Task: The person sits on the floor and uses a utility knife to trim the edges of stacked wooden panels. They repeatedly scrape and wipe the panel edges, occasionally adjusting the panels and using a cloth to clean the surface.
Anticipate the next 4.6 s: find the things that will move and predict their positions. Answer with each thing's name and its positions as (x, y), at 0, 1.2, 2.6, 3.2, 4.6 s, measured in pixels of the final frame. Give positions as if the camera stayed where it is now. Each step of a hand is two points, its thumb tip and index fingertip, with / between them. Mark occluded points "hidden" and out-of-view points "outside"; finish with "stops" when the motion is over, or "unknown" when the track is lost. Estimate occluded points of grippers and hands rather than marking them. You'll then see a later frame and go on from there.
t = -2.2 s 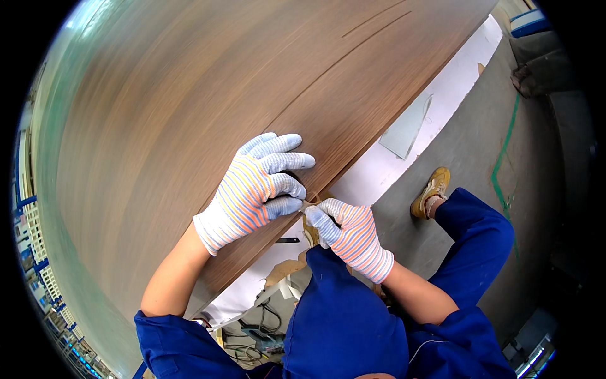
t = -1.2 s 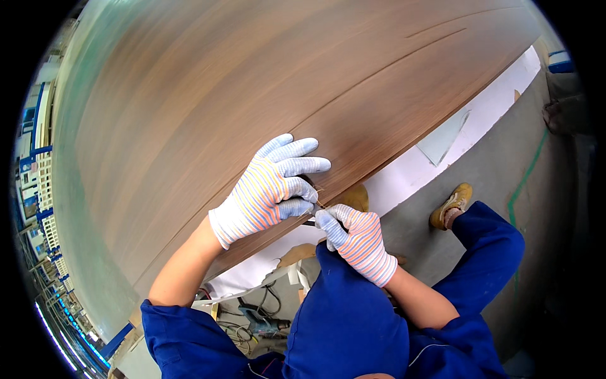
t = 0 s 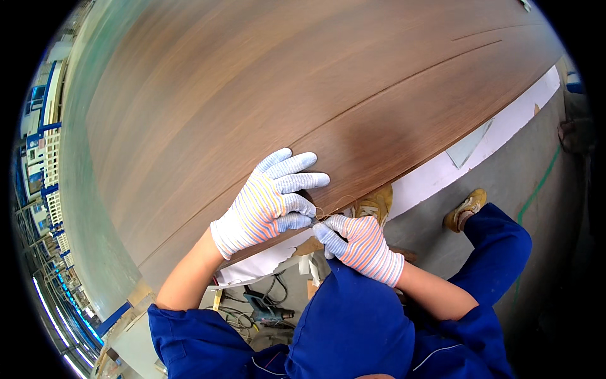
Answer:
utility knife blade: (315, 220) (484, 189) (523, 161) (527, 163) (536, 162)
striped work glove: (265, 204) (125, 278) (278, 241) (289, 236) (277, 248)
left hand: (307, 229)/(306, 214) (129, 256)/(121, 235) (295, 229)/(330, 205) (305, 225)/(342, 198) (298, 232)/(337, 203)
right hand: (319, 233)/(319, 231) (489, 197)/(489, 202) (524, 170)/(519, 170) (529, 173)/(524, 171) (537, 172)/(532, 172)

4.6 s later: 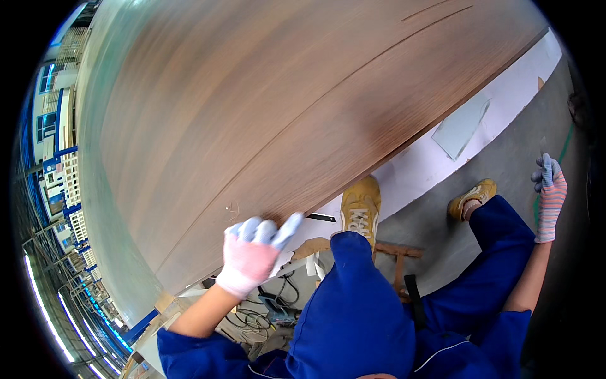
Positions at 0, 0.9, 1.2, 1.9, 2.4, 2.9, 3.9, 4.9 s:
utility knife blade: (544, 147) (551, 155) (553, 157) (558, 165) (559, 158) (561, 163) (563, 170) (557, 153)
striped work glove: (252, 254) (315, 206) (276, 235) (294, 218) (402, 125) (405, 121) (414, 115) (421, 190)
left hand: (274, 239)/(304, 212) (335, 193)/(371, 165) (302, 216)/(335, 191) (322, 199)/(361, 169) (411, 127)/(442, 102) (425, 111)/(459, 90) (432, 103)/(463, 84) (443, 193)/(475, 185)
right hand: (545, 158)/(540, 158) (551, 168)/(546, 164) (554, 172)/(551, 163) (558, 177)/(553, 173) (559, 171)/(553, 169) (561, 177)/(553, 176) (564, 183)/(557, 181) (555, 157)/(551, 151)

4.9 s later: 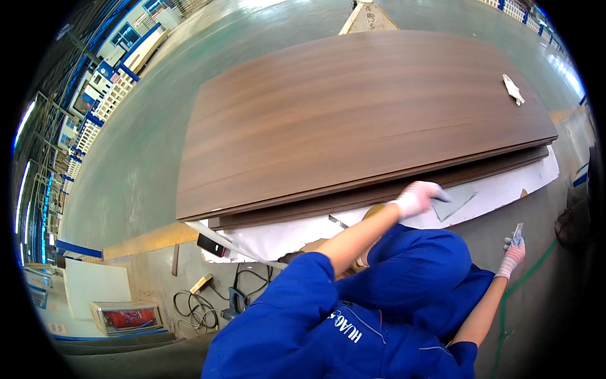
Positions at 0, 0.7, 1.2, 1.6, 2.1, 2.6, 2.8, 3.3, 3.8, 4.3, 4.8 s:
utility knife blade: (518, 232) (462, 168) (460, 172) (476, 177) (388, 145) (368, 134) (360, 143) (378, 144) (376, 162) (357, 230) (352, 239)
white tape strip: (237, 248) (237, 248) (222, 241) (238, 239) (218, 258) (238, 297) (233, 298) (248, 284) (282, 279) (222, 273) (164, 242)
striped work glove: (419, 197) (263, 294) (239, 272) (217, 234) (205, 261) (199, 315) (187, 310) (232, 311) (301, 299) (215, 306) (170, 306)
left hand: (430, 201)/(448, 200) (267, 276)/(273, 274) (238, 254)/(244, 259) (210, 223)/(212, 224) (204, 253)/(205, 250) (195, 305)/(197, 307) (180, 298)/(184, 297) (235, 302)/(235, 303) (308, 299)/(304, 296) (210, 290)/(214, 288) (151, 276)/(163, 265)
right hand: (516, 235)/(514, 232) (463, 177)/(458, 178) (462, 181)/(458, 180) (472, 181)/(469, 180) (386, 153)/(383, 155) (368, 142)/(368, 146) (362, 148)/(363, 153) (379, 150)/(380, 155) (373, 173)/(372, 178) (354, 236)/(357, 236) (300, 245)/(302, 206)

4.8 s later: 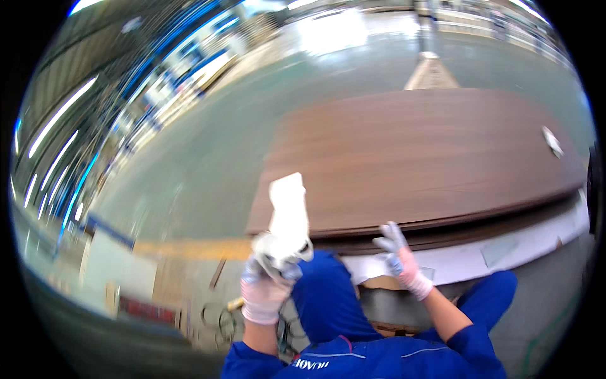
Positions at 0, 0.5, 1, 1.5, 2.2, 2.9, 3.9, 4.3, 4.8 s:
utility knife blade: (410, 272) (404, 275) (396, 278) stops
white tape strip: (287, 223) (402, 220) (456, 232) (436, 236) (387, 286) (542, 315) hidden hidden hidden
striped work glove: (264, 289) (371, 279) (368, 264) (406, 284) (357, 273) (379, 281) (418, 258) (413, 254) (438, 271)
left hand: (254, 254)/(274, 246) (390, 245)/(405, 243) (397, 262)/(388, 213) (429, 306)/(437, 268) (352, 301)/(390, 273) (367, 234)/(419, 246) (428, 232)/(432, 224) (423, 238)/(425, 232) (444, 266)/(451, 260)
right hand: (392, 256)/(391, 227) (407, 247)/(423, 213) (471, 235)/(467, 221) (420, 276)/(423, 237) (382, 304)/(404, 254) (538, 321)/(535, 323) (406, 305)/(423, 294) (420, 276)/(428, 275) (452, 246)/(452, 245)

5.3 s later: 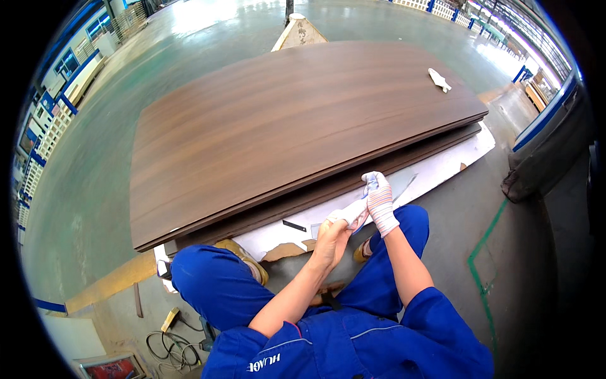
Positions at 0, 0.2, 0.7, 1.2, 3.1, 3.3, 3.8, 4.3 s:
striped work glove: (350, 213) (350, 212) (354, 211) (347, 219) (340, 203) (327, 205) (202, 227) (209, 230)
left hand: (345, 219)/(355, 210) (343, 214)/(357, 204) (341, 219)/(360, 208) (338, 214)/(349, 221) (354, 234)/(348, 201) (331, 230)/(323, 203) (183, 250)/(187, 228) (209, 250)/(208, 226)
right hand: (367, 174)/(362, 178) (367, 172)/(362, 177) (364, 178)/(362, 176) (350, 212)/(350, 206) (362, 237)/(369, 222) (373, 214)/(367, 210) (307, 235)/(314, 234) (306, 242)/(306, 242)

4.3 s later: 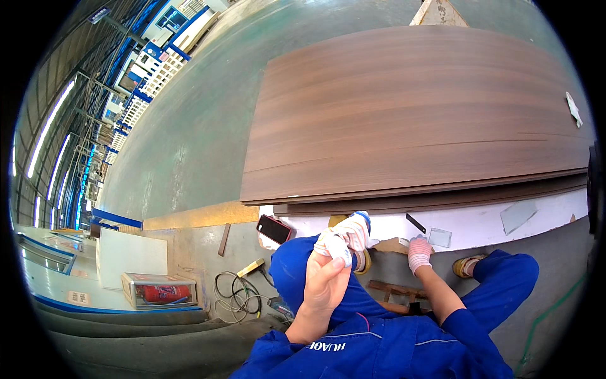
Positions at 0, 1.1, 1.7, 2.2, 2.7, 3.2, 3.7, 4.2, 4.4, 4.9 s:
utility knife blade: (404, 242) (501, 249) (420, 285) (425, 285) (431, 283) (434, 286) (453, 271) (473, 272) (477, 275) (472, 279)
striped work glove: (345, 237) (381, 246) (380, 252) (379, 251) (382, 251) (387, 253) (371, 255) (362, 276) (365, 277) (356, 285)
left hand: (340, 262)/(343, 228) (340, 253)/(366, 250) (349, 272)/(375, 247) (354, 275)/(375, 243) (366, 274)/(377, 252) (373, 276)/(381, 255) (397, 280)/(387, 249) (395, 275)/(383, 254) (398, 277)/(382, 254) (385, 284)/(371, 256)
right hand: (415, 244)/(415, 243) (466, 242)/(452, 238) (394, 285)/(393, 272) (397, 283)/(395, 270) (398, 284)/(397, 268) (403, 284)/(405, 268) (432, 270)/(428, 255) (436, 276)/(425, 261) (436, 280)/(422, 265) (429, 282)/(417, 268)

